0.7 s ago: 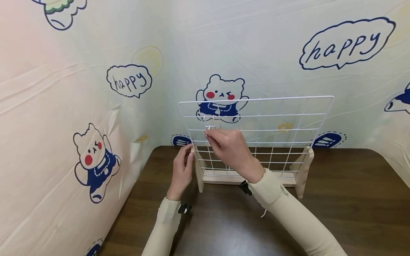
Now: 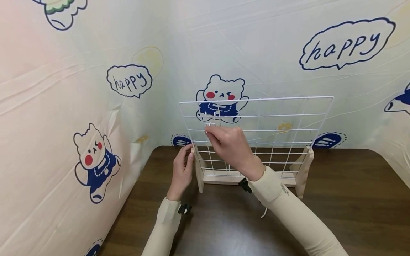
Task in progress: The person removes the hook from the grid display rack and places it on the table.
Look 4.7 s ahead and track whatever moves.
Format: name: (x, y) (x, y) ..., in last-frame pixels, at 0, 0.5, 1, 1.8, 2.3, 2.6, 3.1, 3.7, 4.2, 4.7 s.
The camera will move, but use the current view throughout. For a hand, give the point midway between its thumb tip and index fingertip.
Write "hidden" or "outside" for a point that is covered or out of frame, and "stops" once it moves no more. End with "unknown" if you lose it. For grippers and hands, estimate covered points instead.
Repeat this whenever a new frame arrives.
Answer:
white metal hook: (209, 124) (210, 128) (218, 137) (233, 156) (239, 164) (242, 168) (246, 172) (247, 177) (248, 180) (247, 183)
right hand: (198, 134) (199, 138) (207, 150) (225, 167) (232, 176) (235, 179) (238, 182) (240, 185) (240, 188) (239, 192)

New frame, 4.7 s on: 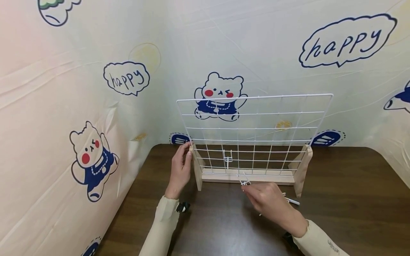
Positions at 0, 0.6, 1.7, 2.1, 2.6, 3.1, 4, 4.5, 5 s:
white metal hook: (245, 182) (243, 188) (239, 192) (238, 194) (236, 195) stops
right hand: (237, 191) (242, 199) (237, 202) (237, 204) (234, 204) (231, 207) stops

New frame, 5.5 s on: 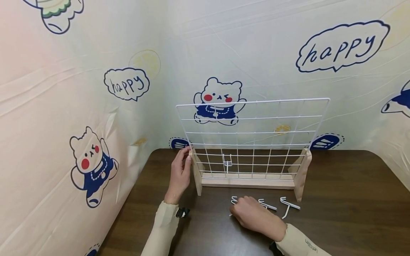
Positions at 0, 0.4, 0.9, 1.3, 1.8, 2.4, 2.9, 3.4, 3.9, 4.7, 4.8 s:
right hand: (231, 214) (231, 215) (228, 214) (227, 212) (225, 203) (226, 190) (227, 182) (226, 173) (223, 169) (220, 171) (220, 171)

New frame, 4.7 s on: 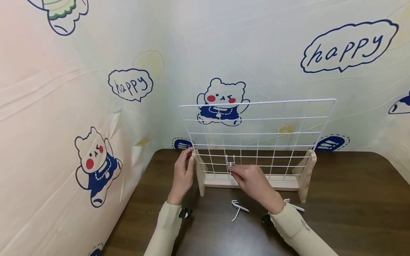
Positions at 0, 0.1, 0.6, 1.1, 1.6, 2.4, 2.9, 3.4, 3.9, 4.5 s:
white metal hook: (231, 164) (230, 164) (231, 164) (230, 165) (232, 161) (218, 180) (214, 189) (214, 191) (213, 195) (212, 200)
right hand: (223, 172) (223, 172) (223, 172) (223, 171) (225, 168) (211, 188) (213, 198) (213, 200) (213, 204) (211, 209)

